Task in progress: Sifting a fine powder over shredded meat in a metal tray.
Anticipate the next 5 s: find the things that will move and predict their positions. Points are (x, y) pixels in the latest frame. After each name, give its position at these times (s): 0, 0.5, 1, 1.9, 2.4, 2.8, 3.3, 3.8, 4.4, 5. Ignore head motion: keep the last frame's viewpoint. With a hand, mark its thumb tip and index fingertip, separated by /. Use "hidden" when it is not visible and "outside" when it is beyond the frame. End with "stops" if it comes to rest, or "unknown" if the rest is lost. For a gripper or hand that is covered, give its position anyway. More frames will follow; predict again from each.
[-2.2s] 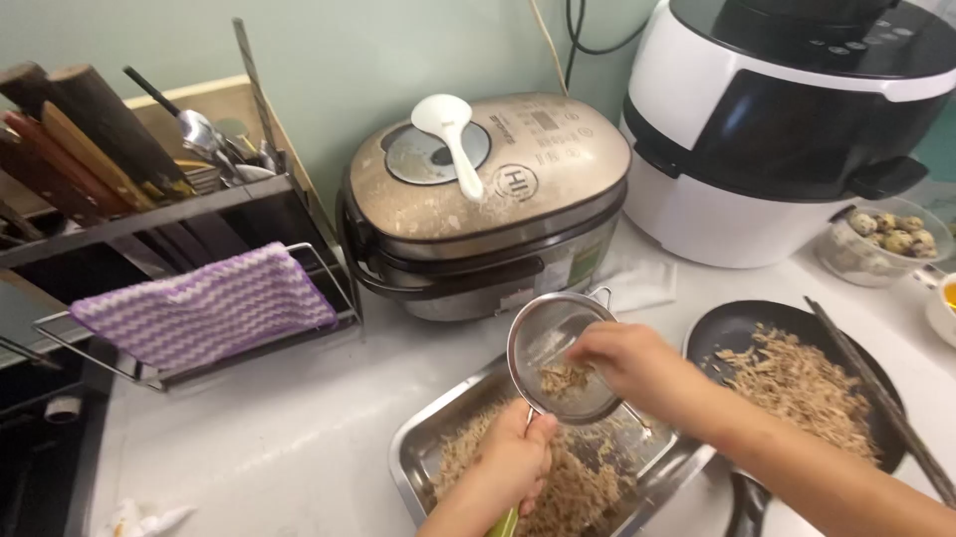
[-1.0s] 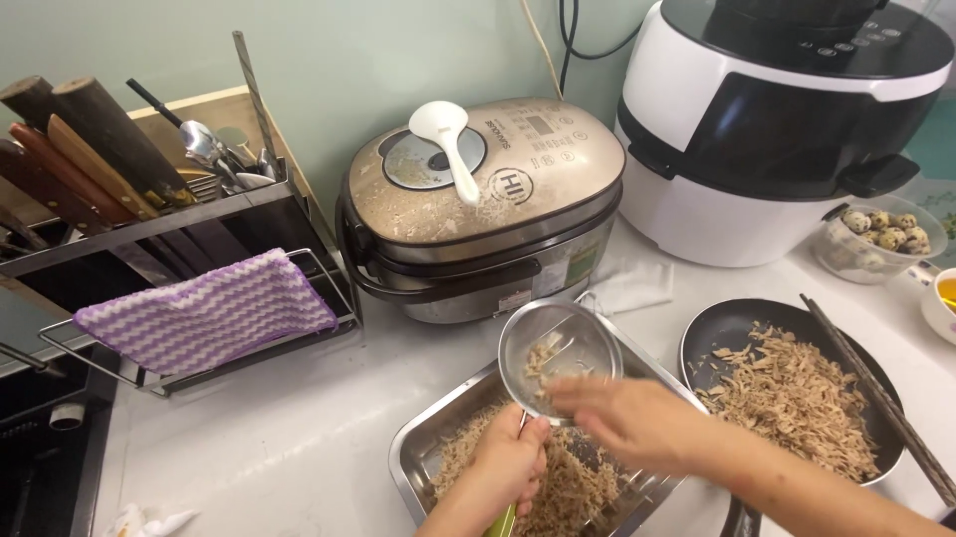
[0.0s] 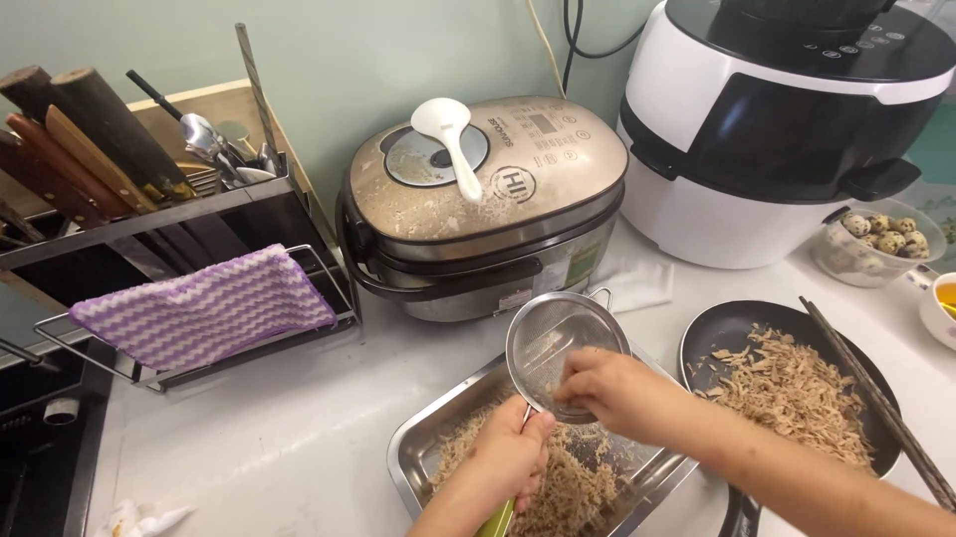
metal mesh sieve with green handle: (568, 357) (574, 358) (579, 351) (576, 362) (590, 367) (591, 366) (576, 351) (591, 358) (575, 349) (588, 355)
left hand: (548, 417)/(550, 422) (560, 423)/(563, 426) (564, 413)/(564, 422) (560, 423)/(559, 433) (574, 428)/(570, 435) (577, 429)/(572, 437) (560, 416)/(562, 422) (576, 427)/(575, 420) (560, 412)/(562, 415) (575, 421)/(571, 428)
right hand: (573, 408)/(557, 399) (574, 402)/(565, 400) (576, 384)/(564, 383) (578, 358)/(555, 348) (570, 373)/(558, 371) (571, 388)/(558, 384) (576, 402)/(563, 395) (576, 377)/(561, 372) (564, 382)/(552, 366) (563, 375)/(551, 364)

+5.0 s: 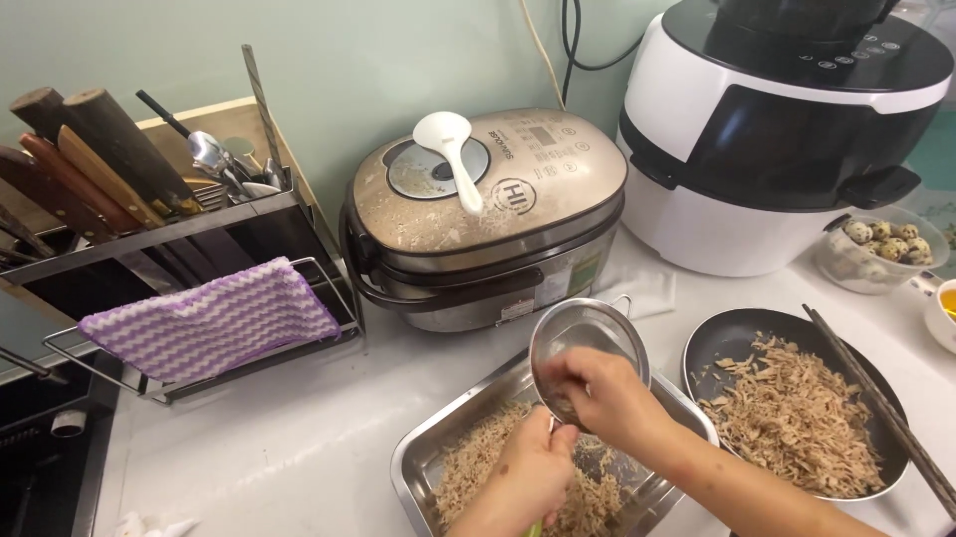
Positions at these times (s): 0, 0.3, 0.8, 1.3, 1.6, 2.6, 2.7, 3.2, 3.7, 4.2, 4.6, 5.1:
metal mesh sieve with green handle: (589, 364) (578, 359) (580, 368) (577, 365) (569, 363) (560, 366) (573, 366) (581, 373) (564, 361) (574, 372) (564, 371) (568, 366)
left hand: (576, 430)/(572, 437) (562, 425)/(566, 428) (566, 430)/(565, 437) (563, 428)/(566, 426) (555, 425)/(552, 435) (542, 429)/(544, 430) (556, 434)/(549, 431) (564, 437)/(559, 449) (548, 425)/(541, 439) (558, 434)/(557, 439) (548, 435)/(550, 432) (555, 430)/(549, 443)
right hand: (564, 384)/(552, 373) (580, 379)/(565, 369) (568, 408)/(561, 398) (573, 402)/(570, 401) (588, 399)/(577, 400) (574, 410)/(567, 410) (562, 400)/(560, 400) (565, 379)/(559, 377) (559, 408)/(546, 399) (573, 398)/(558, 395) (582, 407)/(573, 417) (576, 370)/(557, 350)

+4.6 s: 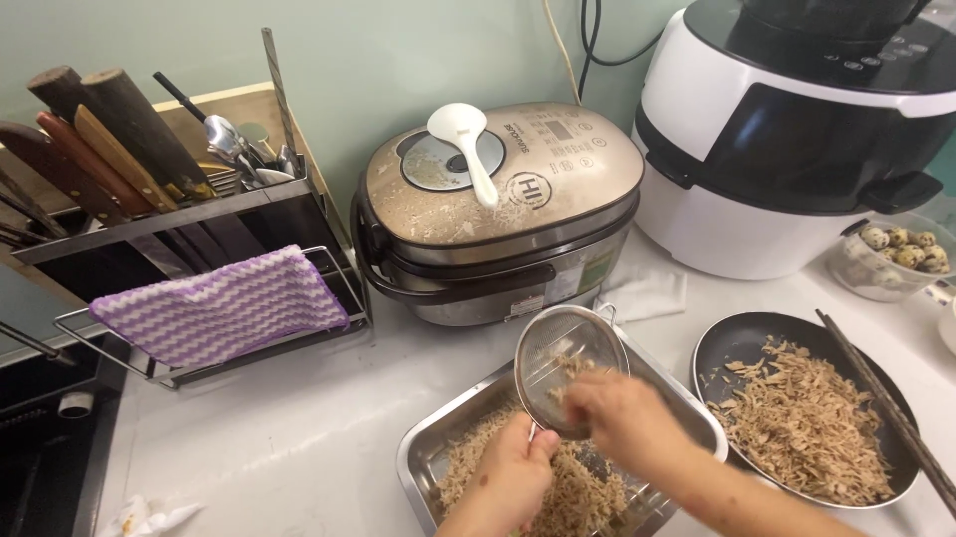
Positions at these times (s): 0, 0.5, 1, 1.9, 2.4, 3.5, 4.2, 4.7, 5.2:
metal mesh sieve with green handle: (571, 370) (575, 365) (575, 369) (574, 366) (559, 388) (609, 380) (672, 387) (656, 384) (613, 380)
small clump of shredded meat: (572, 368) (575, 383) (557, 392) hidden hidden hidden hidden hidden hidden
pinch of shredded meat: hidden hidden hidden hidden hidden (751, 391) (787, 373) (634, 390) (611, 389)
left hand: (553, 434)/(555, 431) (560, 429)/(554, 442) (560, 430)/(559, 440) (546, 430)/(536, 443) (498, 440)/(489, 430) (580, 446)/(583, 454) (642, 445)/(634, 456) (627, 452)/(623, 456) (596, 452)/(588, 453)
right hand: (588, 408)/(579, 416) (584, 369)/(564, 349) (591, 397)/(575, 389) (560, 405)/(546, 387) (568, 430)/(539, 418) (746, 395)/(730, 359) (788, 384)/(762, 373) (643, 434)/(613, 395) (594, 392)/(577, 386)

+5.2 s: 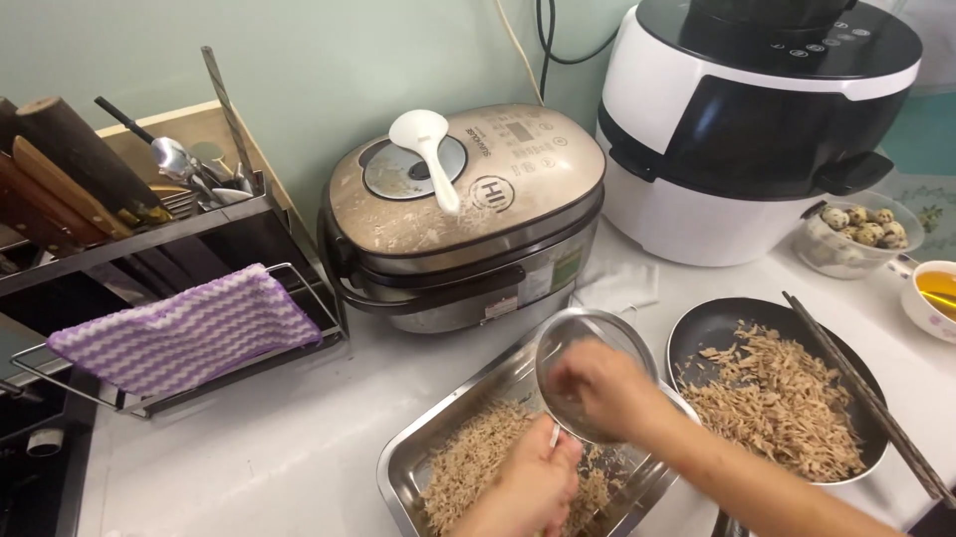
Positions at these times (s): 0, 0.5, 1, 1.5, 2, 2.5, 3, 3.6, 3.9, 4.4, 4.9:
metal mesh sieve with green handle: (595, 374) (573, 370) (568, 366) (570, 365) (584, 374) (572, 376) (560, 372) (580, 372) (560, 366) (559, 367) (573, 372)
pinch of shredded meat: (592, 384) (572, 384) (573, 391) (574, 399) (576, 407) (563, 396) (551, 377) (569, 387) hidden hidden hidden
left hand: (581, 447)/(573, 449) (558, 436)/(558, 443) (555, 436)/(559, 434) (563, 434)/(559, 442) (570, 440)/(566, 444) (555, 442)/(557, 443) (544, 439)/(541, 441) (568, 444)/(562, 449) (547, 435)/(549, 439) (549, 435)/(545, 440) (568, 443)/(563, 444)
right hand: (575, 388)/(558, 383) (572, 359)/(563, 359) (557, 409)/(538, 396) (566, 395)/(551, 399) (561, 364)/(548, 357) (569, 365)/(566, 361) (587, 379)/(570, 371) (564, 371)/(551, 371) (552, 407)/(537, 408) (566, 409)/(550, 409) (564, 408)/(550, 407)

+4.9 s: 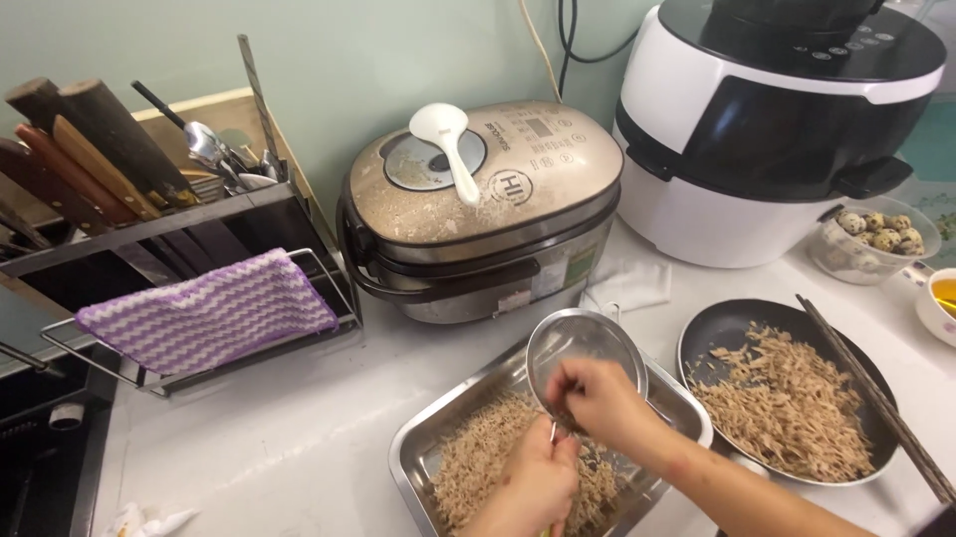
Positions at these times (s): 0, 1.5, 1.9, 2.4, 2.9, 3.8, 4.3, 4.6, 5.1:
right hand: (575, 405)/(562, 404) (568, 384)/(561, 380) (567, 378)/(556, 375) (575, 369)/(559, 364) (572, 393)/(557, 385) (579, 372)/(565, 374) (592, 372)/(584, 374) (569, 403)/(560, 406) (576, 378)/(564, 378)

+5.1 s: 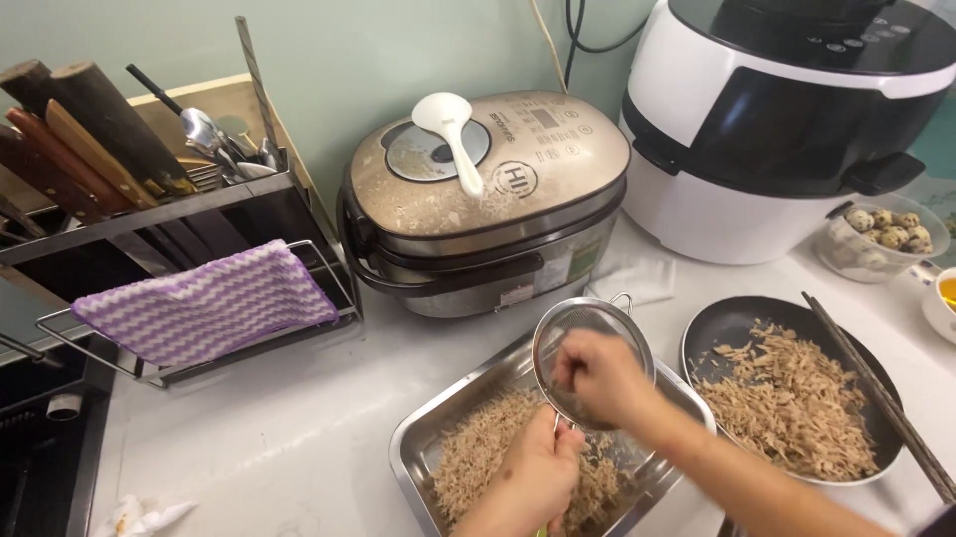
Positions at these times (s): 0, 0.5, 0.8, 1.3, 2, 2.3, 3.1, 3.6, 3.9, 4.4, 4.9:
metal mesh sieve with green handle: (593, 362) (599, 368) (584, 357) (595, 363) (590, 377) (574, 368) (579, 366) (581, 360) (576, 360) (572, 348) (581, 347)
pinch of shredded meat: hidden (588, 389) (588, 385) (588, 379) (588, 371) (561, 403) (567, 401) (563, 386) (561, 378) (552, 360) (575, 375)
left hand: (583, 435)/(573, 440) (593, 436)/(583, 440) (575, 427)/(569, 433) (582, 437)/(577, 447) (576, 445)/(572, 451) (563, 434)/(559, 440) (571, 439)/(571, 434) (574, 429)/(572, 423) (564, 425)/(559, 437) (561, 413)/(562, 414) (570, 418)/(565, 425)
right hand: (579, 375)/(567, 375) (584, 360)/(577, 365) (576, 389)/(567, 392) (575, 375)/(571, 378) (609, 347)/(587, 337) (580, 411)/(564, 399) (579, 412)/(566, 410) (571, 402)/(563, 400) (592, 377)/(589, 376) (593, 374)/(586, 377) (583, 383)/(564, 351)

